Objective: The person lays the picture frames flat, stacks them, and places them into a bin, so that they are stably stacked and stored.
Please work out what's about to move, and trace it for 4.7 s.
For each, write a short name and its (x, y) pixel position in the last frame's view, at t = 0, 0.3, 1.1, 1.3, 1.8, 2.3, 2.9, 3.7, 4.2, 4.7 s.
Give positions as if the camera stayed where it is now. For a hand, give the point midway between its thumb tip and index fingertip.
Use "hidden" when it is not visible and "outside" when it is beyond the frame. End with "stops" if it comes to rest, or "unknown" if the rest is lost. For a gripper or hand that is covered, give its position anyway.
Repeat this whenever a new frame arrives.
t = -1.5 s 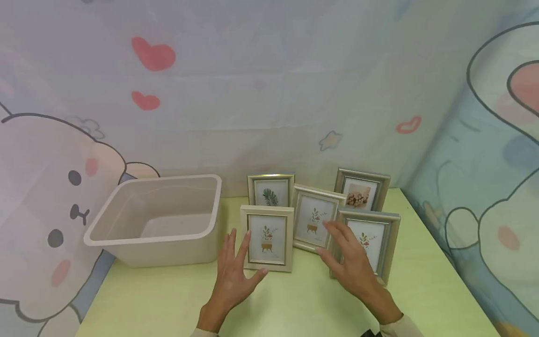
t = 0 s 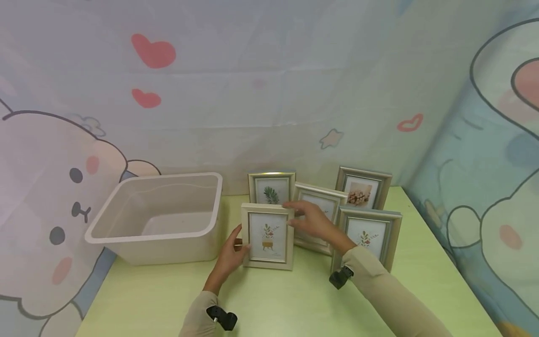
cream picture frame with deer print: (268, 237) (268, 236) (269, 239) (271, 243) (273, 257) (273, 270) (275, 274) (277, 272) (273, 267) (275, 264)
left hand: (246, 231) (245, 232) (245, 235) (246, 237) (247, 242) (249, 250) (252, 250) (248, 249) (242, 240) (241, 244)
right hand: (283, 210) (282, 209) (284, 209) (286, 212) (292, 225) (292, 239) (296, 245) (303, 247) stops

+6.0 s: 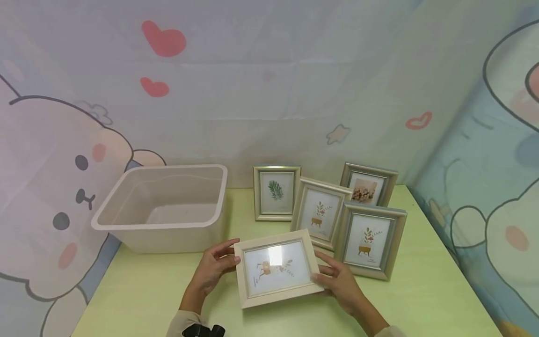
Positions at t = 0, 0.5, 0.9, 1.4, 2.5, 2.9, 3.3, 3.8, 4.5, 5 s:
cream picture frame with deer print: (278, 268) (276, 278) (274, 283) (273, 287) stops
left hand: (242, 244) (241, 252) (241, 255) (242, 260) (241, 261) (241, 261) (241, 251) (275, 245) (313, 245) (327, 245)
right hand: (308, 258) (306, 272) (304, 278) (304, 282) (301, 293) (303, 279) (313, 265) (335, 246) (379, 212) (379, 211)

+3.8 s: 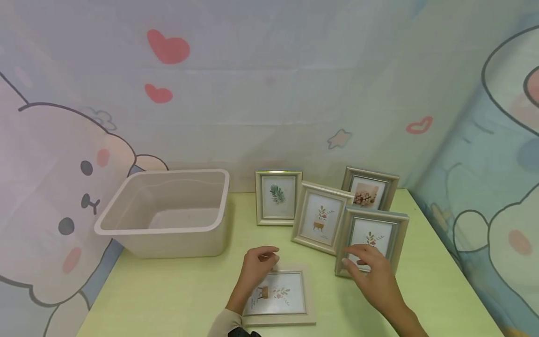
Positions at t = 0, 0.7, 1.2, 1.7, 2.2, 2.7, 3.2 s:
silver picture frame with deer print: (371, 244) (371, 244) (371, 244) (370, 246) (370, 246) (371, 250) (375, 261)
left hand: (277, 249) (315, 249) (329, 249) (331, 248) (332, 250) (332, 253) (333, 258)
right hand: (338, 250) (381, 216) (381, 215) (380, 214) (382, 214) (386, 219) (394, 229)

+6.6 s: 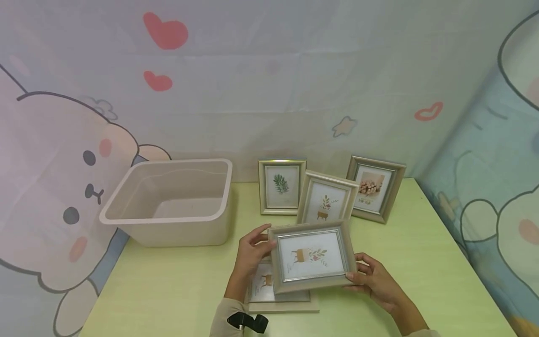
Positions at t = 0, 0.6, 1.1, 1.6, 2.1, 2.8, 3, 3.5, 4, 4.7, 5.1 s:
silver picture frame with deer print: (311, 256) (291, 271) (281, 276) stops
left hand: (272, 230) (257, 242) (249, 246) (246, 244) (246, 246) (250, 231) (262, 224) (288, 214) (296, 213) (296, 209) (298, 208)
right hand: (341, 262) (323, 282) (311, 288) (308, 290) (308, 291) (342, 225) (348, 208) (348, 187) (338, 183) (340, 183) (343, 187)

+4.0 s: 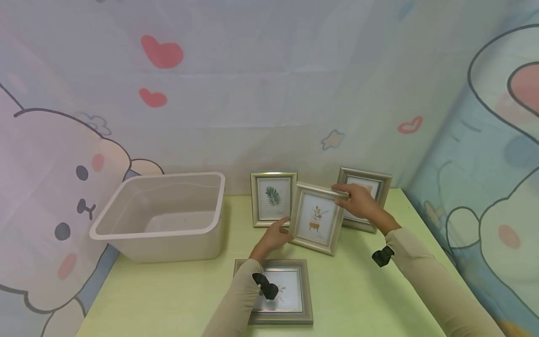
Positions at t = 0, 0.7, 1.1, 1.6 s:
left hand: (289, 223) (289, 219) (290, 218) (291, 212)
right hand: (328, 193) (330, 193) (333, 196) (343, 199)

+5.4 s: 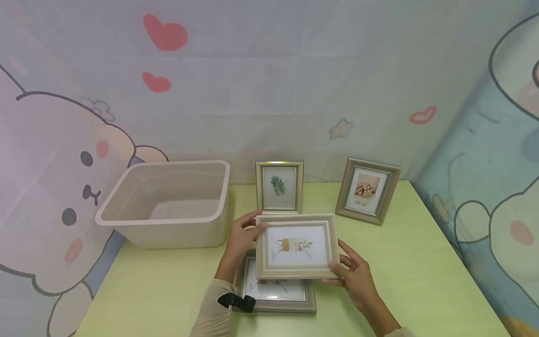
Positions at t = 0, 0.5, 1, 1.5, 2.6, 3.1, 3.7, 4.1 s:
champagne ridged picture frame with deer print: (296, 245) (288, 259) (278, 272) (274, 277) stops
left hand: (263, 216) (256, 225) (248, 238) (244, 244) (245, 246) (242, 234) (263, 200) (260, 190)
right hand: (327, 246) (319, 260) (310, 273) (306, 277) (308, 275) (318, 229) (311, 187) (305, 175)

